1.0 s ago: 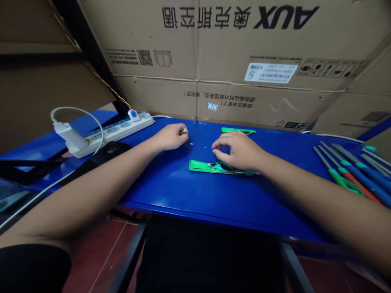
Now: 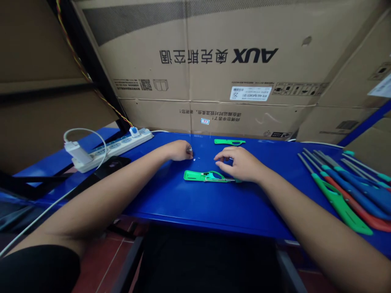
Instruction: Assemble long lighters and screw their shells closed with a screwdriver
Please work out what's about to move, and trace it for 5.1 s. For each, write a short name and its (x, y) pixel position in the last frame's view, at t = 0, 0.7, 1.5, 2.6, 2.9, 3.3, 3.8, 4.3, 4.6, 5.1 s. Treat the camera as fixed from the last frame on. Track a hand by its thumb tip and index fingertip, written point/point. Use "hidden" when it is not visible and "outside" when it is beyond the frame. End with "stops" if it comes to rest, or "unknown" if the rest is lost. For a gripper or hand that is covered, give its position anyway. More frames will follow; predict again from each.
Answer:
clear lighter fuel tank: (189, 151) (192, 154) (199, 159) (197, 157) (207, 157) (209, 157) (209, 163) (207, 163) (198, 155) (197, 166)
left hand: (191, 158)/(190, 159) (201, 164)/(196, 165) (211, 169)/(203, 170) (206, 163)/(207, 166) (209, 161)/(214, 159) (208, 160)/(215, 158) (206, 164)/(214, 164) (203, 164)/(210, 166) (199, 156)/(203, 155) (199, 169)/(201, 167)
right hand: (218, 163)/(214, 163) (212, 166)/(209, 163) (213, 167)/(208, 167) (212, 174)/(210, 176) (218, 157)/(216, 159) (218, 158)/(216, 160) (219, 161)/(215, 165) (216, 163)/(215, 166) (212, 173)/(211, 171) (211, 178)/(209, 180)

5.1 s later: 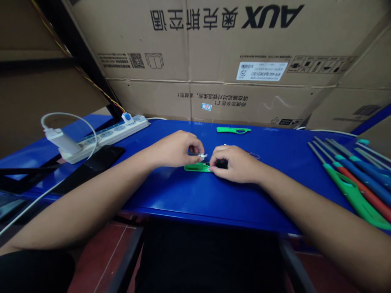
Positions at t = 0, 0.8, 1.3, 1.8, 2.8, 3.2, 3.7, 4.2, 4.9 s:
clear lighter fuel tank: (199, 156) (198, 163) (198, 163) (199, 163) (200, 162) (199, 163) (199, 163) (202, 164) (204, 162)
left hand: (200, 159)/(202, 157) (198, 166)/(203, 164) (199, 166)/(202, 164) (199, 166)/(202, 164) (200, 166)/(204, 164) (201, 166)/(204, 164) (201, 166)/(204, 165) (204, 167)/(206, 166) (207, 166)/(207, 167)

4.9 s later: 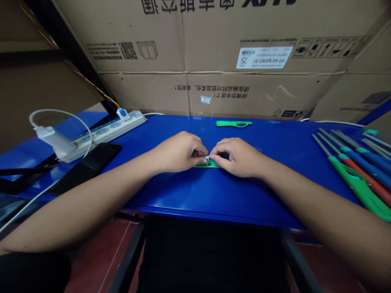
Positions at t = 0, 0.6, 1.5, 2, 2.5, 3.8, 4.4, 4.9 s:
clear lighter fuel tank: (203, 158) (203, 157) (202, 161) (196, 161) stops
left hand: (206, 161)/(207, 163) (205, 161)/(208, 160) (204, 165)/(207, 164) (197, 154)/(197, 155) (199, 154)/(197, 156) (199, 164)/(197, 161) stops
right hand: (214, 158)/(211, 163) (215, 158)/(213, 160) (212, 160)/(209, 161) (211, 159)/(211, 162) (211, 159)/(213, 161) (215, 165)/(209, 166) (213, 166)/(206, 165) (245, 165)/(241, 162)

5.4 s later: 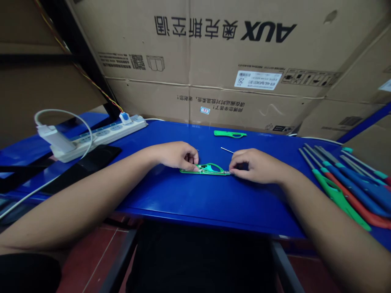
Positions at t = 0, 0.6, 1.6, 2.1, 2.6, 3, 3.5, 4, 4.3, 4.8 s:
green long lighter body: (209, 170) (209, 170) (210, 170) (204, 172) (205, 172) (204, 172) (205, 172) (206, 171) (210, 160) (210, 158)
green lighter shell cover: (230, 134) (230, 134) (212, 154) (202, 165) (204, 168) (203, 168) (204, 168) (205, 168) hidden hidden
left hand: (198, 172)/(196, 168) (198, 172)/(204, 173) (206, 162)/(209, 147) (195, 171)/(195, 166) (194, 178)/(197, 169) (193, 177)/(201, 166) (198, 173)/(200, 168) (205, 172)/(201, 168) (209, 157)/(198, 159) (209, 158)/(198, 159)
right hand: (232, 172)/(229, 174) (225, 172)/(220, 173) (219, 154)/(205, 151) (207, 176)/(202, 162) (208, 176)/(203, 167) (210, 175)/(204, 166) (214, 171)/(209, 161) (221, 175)/(223, 172) (226, 166)/(222, 154) (218, 165)/(221, 163)

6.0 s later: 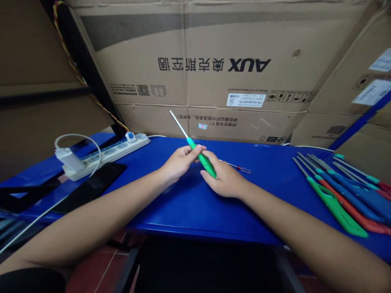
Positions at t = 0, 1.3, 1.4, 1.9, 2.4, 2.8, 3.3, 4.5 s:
green long lighter body: (202, 160) (215, 167) (215, 169) (215, 181) (215, 181) (221, 186) (219, 182) (218, 185)
left hand: (204, 146)/(206, 150) (193, 166)/(195, 169) (195, 169)/(196, 171) (228, 159)/(225, 164) (228, 162)/(222, 162) (225, 196)/(231, 190) (223, 179)/(225, 180) (226, 194)/(227, 186)
right hand: (203, 173)/(198, 150) (218, 174)/(211, 163) (217, 176)/(209, 165) (230, 162)/(227, 162) (228, 165)/(226, 167) (241, 156)/(238, 159) (229, 180)/(236, 186) (230, 187)/(225, 187)

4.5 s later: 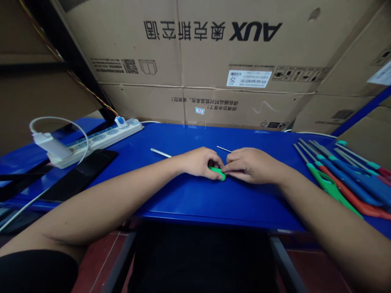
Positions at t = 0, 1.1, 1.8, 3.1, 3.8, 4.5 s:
small red-handled screwdriver: (226, 150) (238, 152) (238, 151) (233, 149) (237, 151) (235, 154)
left hand: (223, 181)/(224, 173) (223, 178)/(227, 170) (223, 178)/(227, 171) (233, 166)/(233, 172) (232, 169)/(232, 174) (230, 171)/(231, 175)
right hand: (228, 174)/(222, 174) (246, 154)/(247, 153) (244, 146)/(233, 140) (235, 143)/(224, 129) (238, 149)/(232, 152) (228, 144)/(246, 148)

